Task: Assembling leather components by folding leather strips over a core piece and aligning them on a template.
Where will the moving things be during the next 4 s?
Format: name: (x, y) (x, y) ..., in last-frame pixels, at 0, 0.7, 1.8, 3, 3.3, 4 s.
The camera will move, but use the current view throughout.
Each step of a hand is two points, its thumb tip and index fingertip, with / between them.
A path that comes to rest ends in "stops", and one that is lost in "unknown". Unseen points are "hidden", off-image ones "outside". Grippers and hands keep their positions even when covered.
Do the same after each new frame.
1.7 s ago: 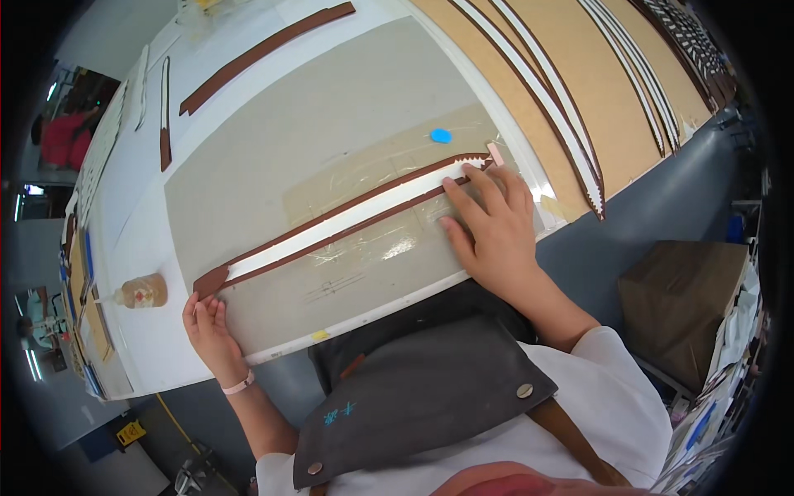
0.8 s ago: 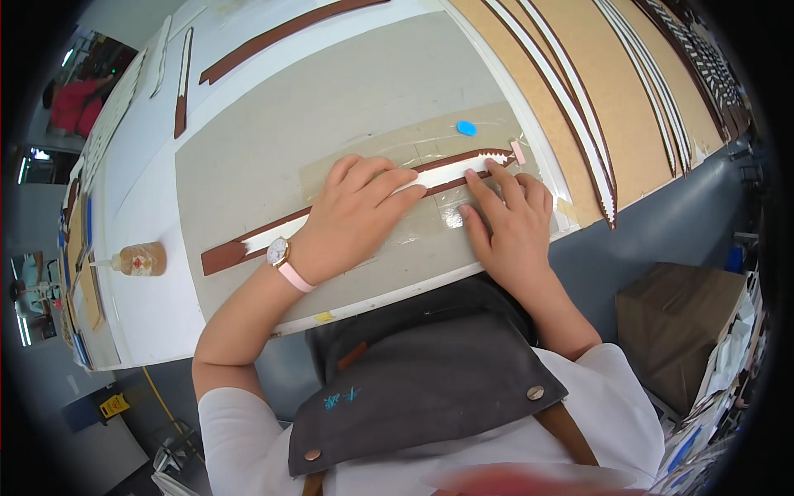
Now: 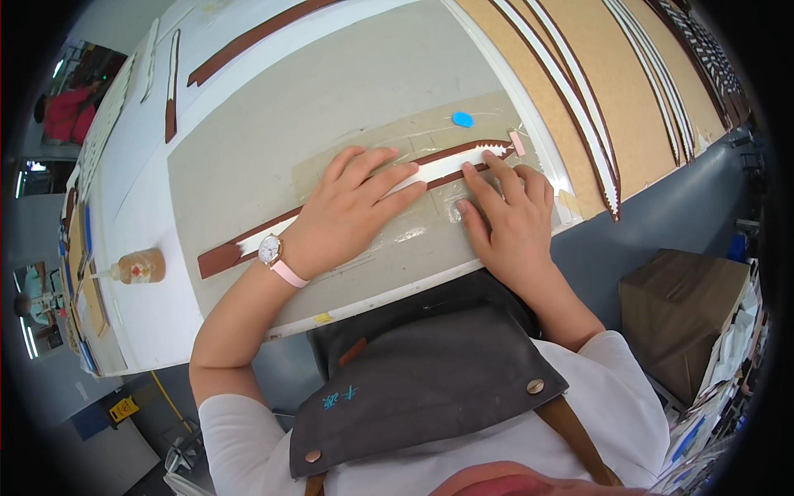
brown leather strip with white core and folded end: (428, 172) (428, 172) (429, 174) (381, 181) (382, 182) (405, 182)
left hand: (382, 203)/(416, 185) (380, 204)/(417, 186) (381, 210)/(416, 189) (390, 218)/(424, 192) (387, 221)/(413, 191) (380, 214)/(400, 174)
right hand: (466, 205)/(469, 172) (467, 205)/(466, 168) (462, 191)/(468, 163) (431, 183)/(435, 165) (429, 182)/(438, 169) (445, 175)/(444, 177)

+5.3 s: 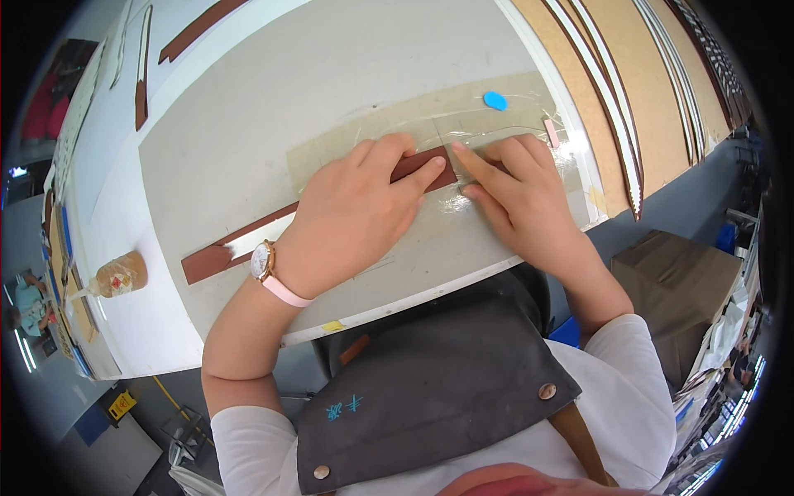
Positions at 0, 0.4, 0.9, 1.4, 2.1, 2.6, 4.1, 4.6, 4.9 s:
brown leather strip with white core and folded end: (412, 165) (409, 165) (402, 176) (402, 174) (389, 182) (398, 182) (396, 187) (390, 203) (399, 204)
left hand: (402, 197)/(436, 166) (405, 197)/(436, 165) (366, 210)/(388, 183) (374, 205)/(390, 188) (368, 215)/(370, 193) (379, 213)/(375, 173) (396, 221)/(390, 167) (400, 237)/(399, 187) (407, 237)/(408, 182)
right hand: (471, 191)/(454, 150) (464, 213)/(452, 176) (453, 212)/(451, 180) (429, 220)/(431, 173) (407, 237)/(404, 179) (430, 193)/(423, 156) (438, 152)/(435, 157) (441, 170)/(436, 175) (434, 173)/(442, 188)

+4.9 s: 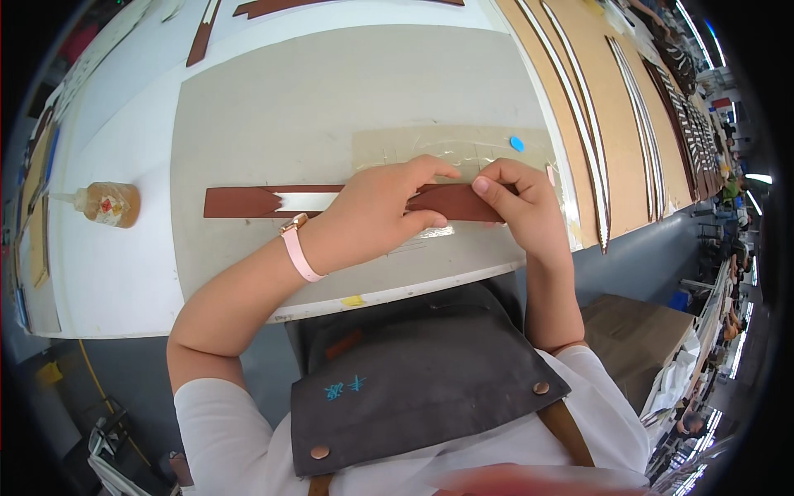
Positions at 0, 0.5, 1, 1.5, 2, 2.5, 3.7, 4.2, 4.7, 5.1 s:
brown leather strip with white core and folded end: (437, 201) (441, 204) (450, 212) (445, 216) (441, 202) (419, 202) (425, 198) (419, 210) (435, 210) (423, 210)
left hand: (440, 229)/(448, 186) (441, 226)/(449, 193) (435, 219)/(437, 208) (436, 210)/(432, 208) (428, 195)/(422, 197) (428, 184)/(419, 193) (432, 184)/(422, 187) (430, 182)/(439, 173) (437, 189)/(443, 187) (428, 179)/(429, 187)
right hand: (472, 182)/(473, 196) (476, 178)/(474, 194) (458, 197)/(462, 205) (456, 204)/(458, 207) (481, 165)/(479, 185) (489, 151)/(474, 186) (477, 171)/(468, 195) (446, 182)/(439, 205) (524, 174)/(461, 212) (473, 179)/(452, 200)

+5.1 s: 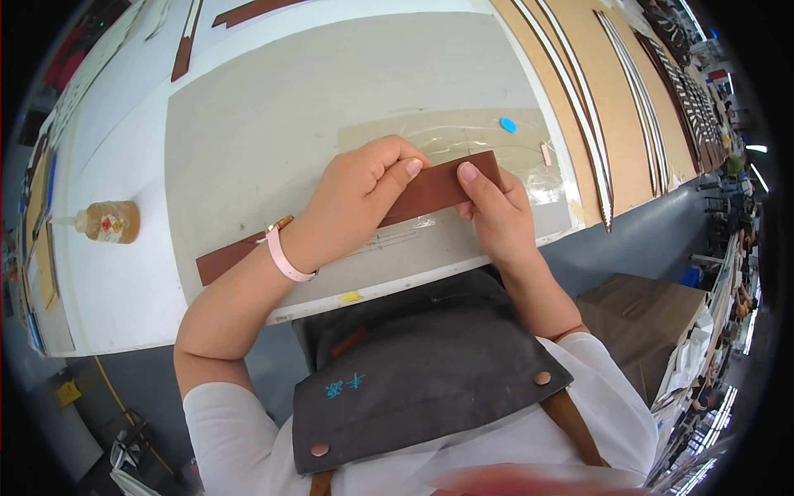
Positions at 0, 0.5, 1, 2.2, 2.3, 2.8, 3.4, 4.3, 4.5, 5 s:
brown leather strip with white core and folded end: (412, 201) (410, 176) (414, 173) (423, 174) (423, 174) (429, 174) (422, 173) (401, 175) (394, 177) (267, 204)
small blue marking chalk: (507, 125) (507, 125) (507, 125) (507, 125) (507, 125) (507, 125) (507, 125) (507, 123) (456, 157) (394, 187)
left hand: (414, 169)/(417, 177) (411, 159)/(416, 147) (384, 186)/(409, 159) (400, 198)/(415, 164) (400, 198)/(416, 164) unknown
right hand: (461, 164)/(442, 187) (478, 147)/(453, 171) (503, 180)/(497, 160) (471, 202)/(466, 174) (470, 201)/(465, 174) (467, 201)/(463, 173) (465, 201)/(460, 175) (512, 129)/(514, 124) (464, 163)/(469, 152) (406, 198)/(408, 194)

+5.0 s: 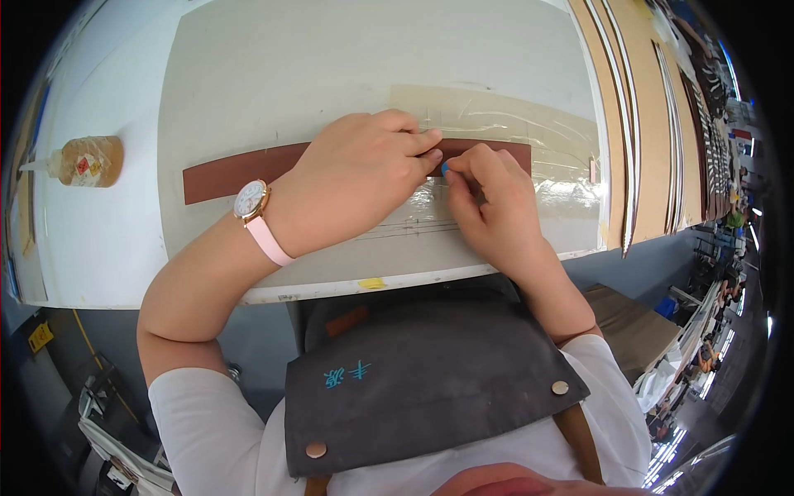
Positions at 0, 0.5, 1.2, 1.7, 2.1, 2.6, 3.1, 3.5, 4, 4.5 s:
brown leather strip with white core and folded end: (292, 159) (292, 158) (293, 160) (459, 159) outside (564, 167) outside outside outside outside
small blue marking chalk: (445, 167) (467, 153) (445, 140) (559, 115) (548, 108) stops
brown leather strip with white core and pointed ends: (620, 93) (620, 93) (620, 93) (620, 93) (620, 93) (620, 93) (620, 93) (603, 95) (649, 122) (493, 125)
left hand: (412, 176)/(426, 158) (410, 179)/(426, 160) (411, 180)/(419, 168) (414, 181)/(434, 158) (447, 29)/outside (291, 43)/outside unknown
right hand: (452, 181)/(458, 178) (469, 161)/(477, 157) (445, 151)/(454, 148) (561, 119)/(566, 105) (570, 200)/(560, 146) (578, 187)/(597, 145) (586, 175)/(625, 144) (607, 209)/(624, 201) (675, 229)/(682, 223) (618, 208)/(627, 196)

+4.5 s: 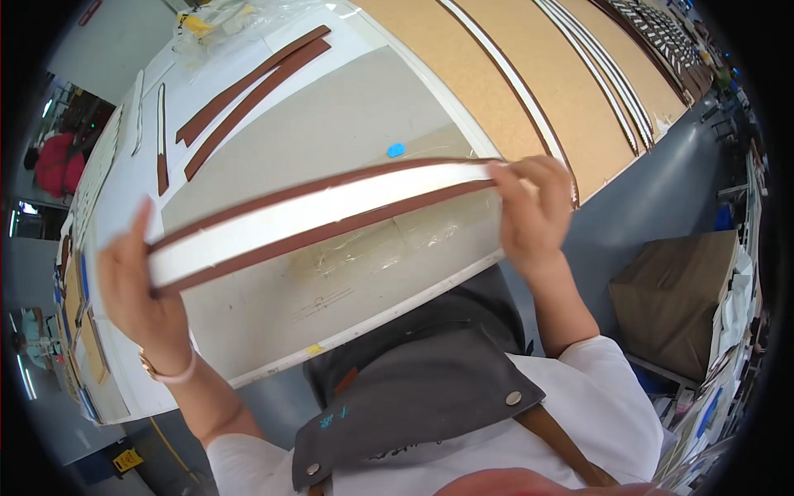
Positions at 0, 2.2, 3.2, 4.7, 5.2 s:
brown leather strip with white core and pointed ends: (329, 208) (334, 239) (326, 243) (400, 209) (403, 208)
right hand: (501, 189)/(495, 171) (430, 233)/(432, 202) (432, 233)/(430, 201) (437, 235)/(434, 201) (446, 242)/(446, 209)

